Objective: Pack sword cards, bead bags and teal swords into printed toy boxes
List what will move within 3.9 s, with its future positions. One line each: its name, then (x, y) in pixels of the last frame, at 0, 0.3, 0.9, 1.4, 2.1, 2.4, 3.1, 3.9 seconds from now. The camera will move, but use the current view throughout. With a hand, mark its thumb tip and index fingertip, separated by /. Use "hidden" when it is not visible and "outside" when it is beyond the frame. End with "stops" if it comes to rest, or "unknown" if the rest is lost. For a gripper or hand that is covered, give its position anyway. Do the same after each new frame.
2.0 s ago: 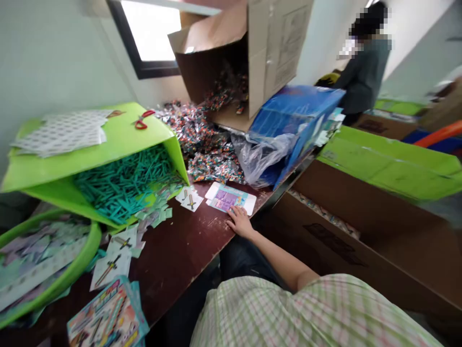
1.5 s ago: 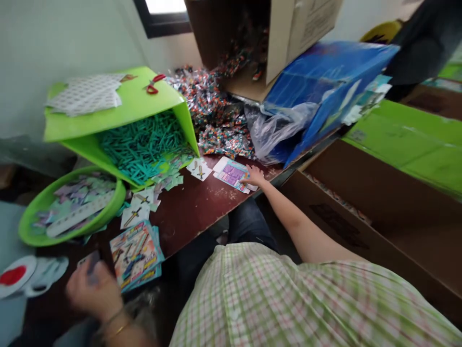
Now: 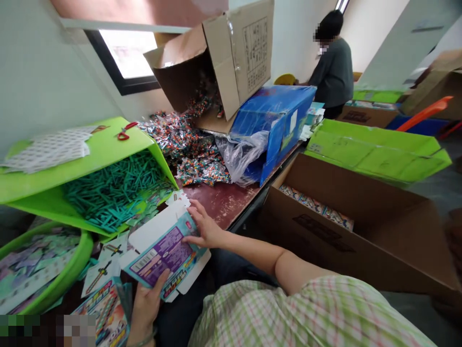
printed toy box: (166, 253) (190, 243) (168, 267) (178, 286) (187, 283) (184, 288) (176, 281) (165, 259)
left hand: (168, 265)/(162, 256) (178, 252)/(177, 249) (152, 262)/(125, 261) (148, 282)/(151, 277) (160, 269)/(166, 255) (152, 284)/(163, 272) (141, 283)/(153, 275) (192, 260)/(187, 243)
right hand: (180, 242)/(179, 208) (176, 225)/(187, 224) (176, 259)/(171, 257) (178, 255)/(187, 267) (168, 264)/(165, 265) (173, 273)/(169, 276) (177, 263)/(173, 247) (190, 230)/(188, 228)

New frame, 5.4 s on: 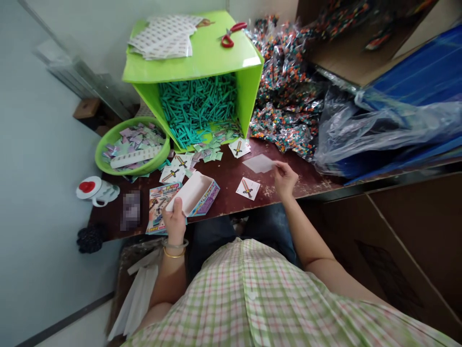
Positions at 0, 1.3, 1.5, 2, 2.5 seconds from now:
printed toy box: (195, 196) (205, 205) (212, 205) (216, 213) (217, 190)
white sword card: (248, 189) (246, 187) (247, 173) (251, 159) (251, 159)
white sword card: (258, 164) (243, 174) (248, 163) (249, 152) (249, 152)
small green packet: hidden hidden hidden (227, 166) (243, 207)
left hand: (175, 194)/(182, 196) (181, 204)/(196, 199) (190, 203)/(207, 201) (197, 212)/(210, 210) (212, 195)/(218, 189)
right hand: (273, 165)/(271, 162) (237, 193)/(240, 199) (241, 167)/(243, 175) (225, 179)/(224, 171) (245, 207)/(241, 208)

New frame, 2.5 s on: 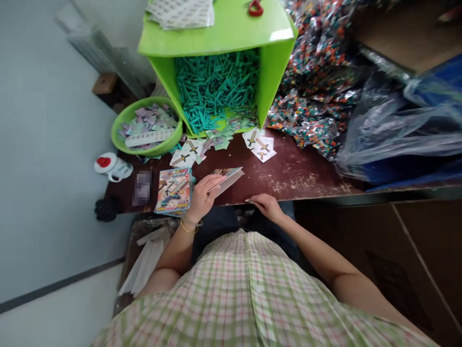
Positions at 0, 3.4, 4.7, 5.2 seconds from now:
printed toy box: (225, 180) (218, 166) stops
clear bag of colored beads: hidden (258, 163) (218, 168) (224, 165)
left hand: (219, 185)/(226, 179) (261, 173)/(257, 171) (220, 166)/(218, 166) (224, 162)/(218, 162)
right hand: (252, 201)/(247, 201) (322, 167)/(324, 176) (234, 105)/(236, 109) (226, 169)/(225, 162)

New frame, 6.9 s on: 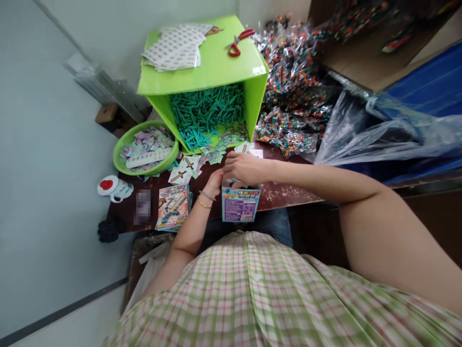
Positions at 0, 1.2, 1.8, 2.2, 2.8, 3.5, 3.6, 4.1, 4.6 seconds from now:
printed toy box: (240, 202) (238, 179) (232, 177) (235, 177) (233, 175) (242, 185) (242, 184) (239, 179) (237, 177)
left hand: (230, 164)/(226, 170) (228, 170)/(226, 171) (219, 176)/(219, 172) (224, 177)/(222, 167) (224, 174)/(220, 165) (236, 189)/(230, 174) (237, 188)/(233, 174) (234, 181)/(228, 168) (227, 175)/(225, 164)
right hand: (226, 186)/(227, 181) (246, 165)/(244, 160) (239, 168)/(239, 167) (241, 169)/(241, 170) (243, 169)/(239, 168) (248, 184)/(247, 181) (244, 188)/(244, 185) (242, 179)/(244, 176) (248, 172)/(244, 169)

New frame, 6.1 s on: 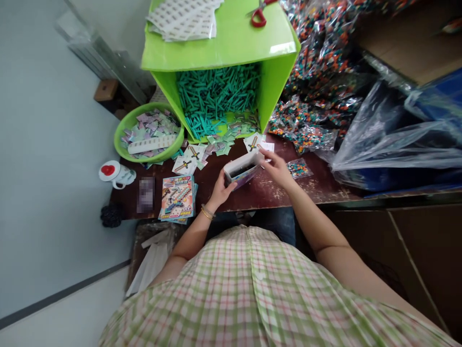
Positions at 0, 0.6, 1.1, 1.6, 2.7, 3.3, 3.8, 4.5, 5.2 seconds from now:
printed toy box: (243, 170) (236, 172) (232, 175) (230, 173) (236, 175) (224, 188) (175, 201) (173, 204) (171, 207)
clear bag of colored beads: (298, 169) (298, 169) (298, 169) (298, 169) (298, 169) (298, 169) (298, 169) (278, 186) (265, 183)
left hand: (234, 182)/(231, 165) (229, 169)/(228, 160) (227, 166)/(230, 160) (226, 172)/(227, 166) (241, 188)/(239, 182) (177, 185)/(174, 172) (172, 193)/(167, 184) (257, 184)/(257, 183) (149, 190)/(156, 193)
right hand: (256, 162)/(252, 157) (246, 161)/(240, 159) (237, 169)/(227, 164) (235, 175)/(228, 168) (233, 192)/(228, 175) (234, 164)/(236, 158) (217, 187)/(213, 178) (262, 194)/(270, 182) (218, 202)/(213, 198)

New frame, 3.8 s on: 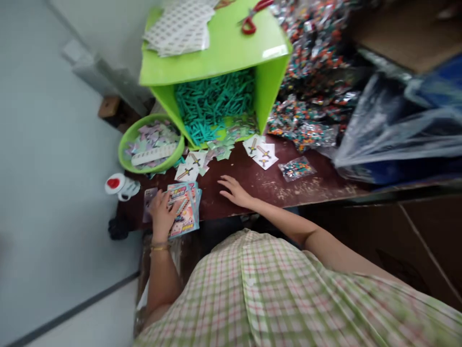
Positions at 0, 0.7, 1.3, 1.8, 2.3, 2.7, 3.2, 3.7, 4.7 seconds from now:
printed toy box: (181, 208) (179, 212) (177, 215) (169, 209) stops
clear bag of colored beads: (297, 169) (282, 187) (269, 184) (269, 184) (269, 184) (269, 184) (269, 184) (269, 184) (267, 188)
white sword card: (197, 161) (197, 161) (197, 161) (197, 161) (198, 161) (228, 157) stops
left hand: (178, 200)/(172, 191) (261, 186)/(261, 185) (155, 199)/(162, 201) (163, 200)/(163, 204) (221, 194)/(219, 185) (214, 188)/(203, 179) (210, 181)/(197, 172) (211, 186)/(200, 176) (258, 204)/(258, 193)
right hand: (221, 192)/(216, 183) (267, 195)/(274, 183) (223, 207)/(218, 203) (189, 212)/(186, 210) (191, 167)/(187, 166) (212, 169)/(210, 163) (193, 165)/(188, 161) (206, 170)/(202, 165) (270, 188)/(274, 183)

